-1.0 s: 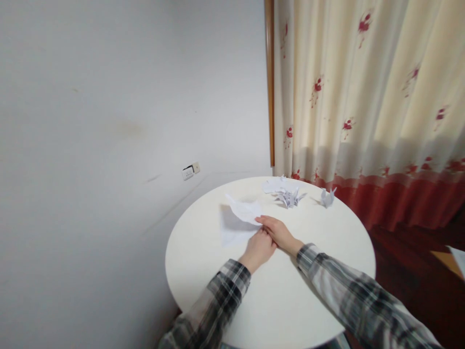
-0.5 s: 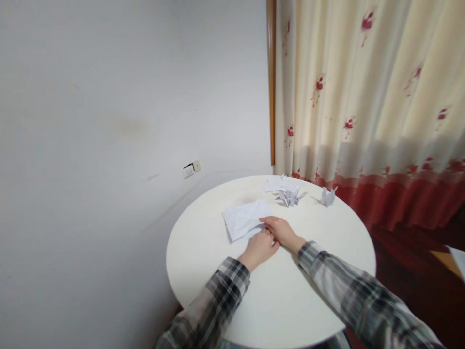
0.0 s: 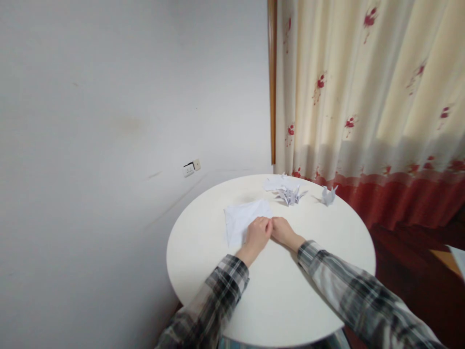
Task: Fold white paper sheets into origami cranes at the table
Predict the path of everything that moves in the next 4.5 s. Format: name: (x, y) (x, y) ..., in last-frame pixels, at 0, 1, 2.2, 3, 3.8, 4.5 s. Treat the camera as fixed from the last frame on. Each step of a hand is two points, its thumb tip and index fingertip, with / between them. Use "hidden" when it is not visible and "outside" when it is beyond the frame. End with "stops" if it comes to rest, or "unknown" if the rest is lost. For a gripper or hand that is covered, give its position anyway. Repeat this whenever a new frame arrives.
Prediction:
creased white paper sheet: (246, 220) (251, 220) (253, 227) (255, 230) stops
left hand: (269, 222)/(270, 229) (250, 223)/(246, 217) (254, 223)/(247, 215) (246, 221)/(236, 215) stops
right hand: (267, 226)/(268, 229) (269, 228)/(267, 229) (257, 227)/(255, 218) (259, 227)/(260, 219) (263, 217)/(262, 218) (258, 219)/(264, 211)

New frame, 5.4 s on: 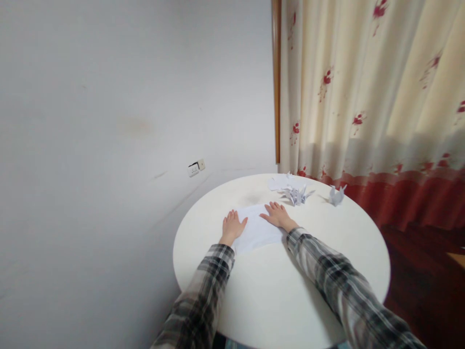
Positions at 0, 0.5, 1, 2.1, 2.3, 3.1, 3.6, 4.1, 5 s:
creased white paper sheet: (256, 227) (257, 227) (261, 220) (245, 213) (244, 213) (247, 213) (249, 213) (245, 211) (230, 210)
right hand: (261, 215)/(265, 206) (264, 225)/(261, 215) (266, 225)/(265, 216) (268, 225)/(266, 215) (268, 224)/(267, 216) (274, 221)/(274, 224) (275, 221)/(274, 222) (278, 216)/(278, 219) (277, 216)/(277, 219)

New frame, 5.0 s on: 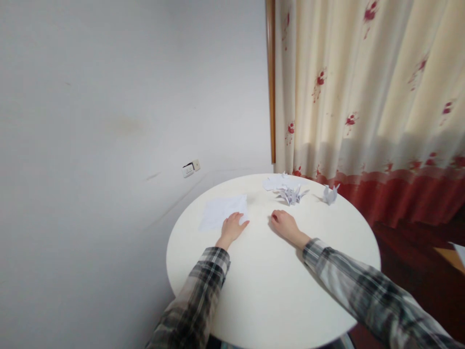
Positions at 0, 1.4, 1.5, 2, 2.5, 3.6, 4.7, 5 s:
creased white paper sheet: (224, 212) (200, 217) stops
white origami crane: (286, 196) (269, 202) (261, 206) (260, 210) (255, 214) (255, 214) stops
left hand: (247, 221)/(243, 215) (245, 211)/(240, 203) (250, 211)/(247, 203) (255, 215)/(259, 209) (249, 212)/(252, 210) (247, 214)/(253, 211) (248, 213)/(250, 209) (256, 213)/(253, 206)
right hand: (273, 217)/(273, 220) (274, 207)/(269, 202) (269, 207)/(266, 203) (264, 210)/(263, 208) (257, 212)/(259, 208) (255, 216)/(259, 205) (252, 218)/(252, 214) (256, 213)/(257, 209)

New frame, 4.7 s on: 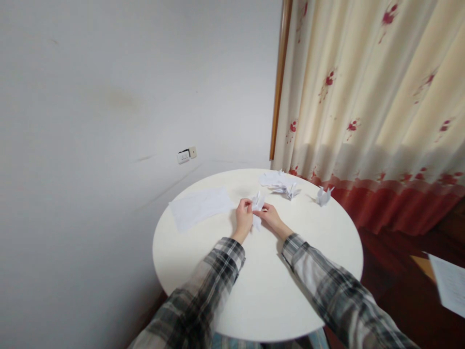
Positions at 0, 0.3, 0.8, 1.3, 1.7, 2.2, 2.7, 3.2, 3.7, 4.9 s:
white origami crane: (258, 207) (261, 207) (265, 209) (260, 217) (262, 219) (261, 222) (259, 217) (259, 215) (261, 215) (256, 213)
left hand: (250, 207)/(252, 203) (258, 207)/(255, 201) (260, 209)/(260, 207) (249, 204)/(252, 205) (249, 203)/(251, 205) (244, 203)/(247, 207) (254, 204)/(253, 210) (255, 203)/(254, 210) (260, 206)/(258, 211) (257, 206)/(254, 210)
right hand: (253, 212)/(254, 208) (259, 208)/(259, 204) (264, 202)/(265, 202) (255, 211)/(255, 209) (255, 213)/(253, 211) (254, 217)/(251, 214) (255, 207)/(255, 207) (258, 204)/(257, 209) (261, 201)/(256, 214) (256, 206)/(256, 207)

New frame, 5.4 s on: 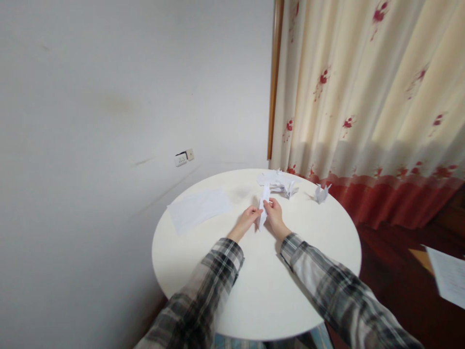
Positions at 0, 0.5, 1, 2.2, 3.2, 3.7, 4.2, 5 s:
white origami crane: (264, 207) (266, 204) (266, 203) (274, 202) (275, 203) (261, 206) (259, 205) (257, 208)
left hand: (263, 210)/(258, 215) (263, 212)/(259, 216) (259, 209)/(257, 210) (263, 218)/(263, 215) (264, 219)/(263, 220) (259, 209)/(257, 206) (258, 210)/(258, 207) (255, 206)/(252, 215)
right hand: (264, 201)/(265, 201) (271, 199)/(271, 199) (269, 199)/(270, 199) (278, 200)/(279, 200) (279, 199)/(279, 200) (267, 203)/(265, 201) (263, 203)/(263, 202) (260, 205)/(263, 196)

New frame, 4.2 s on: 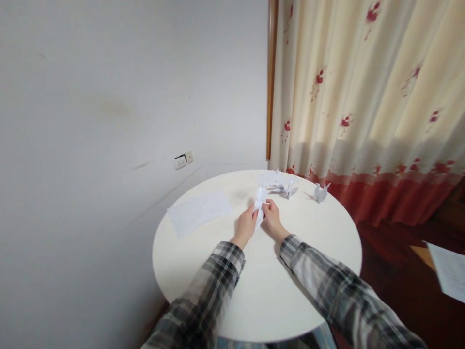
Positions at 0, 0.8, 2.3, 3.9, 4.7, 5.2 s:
white origami crane: (259, 207) (257, 210) (254, 207) (254, 205) (250, 202) (254, 203)
left hand: (258, 212)/(258, 208) (255, 207)/(252, 216) unknown

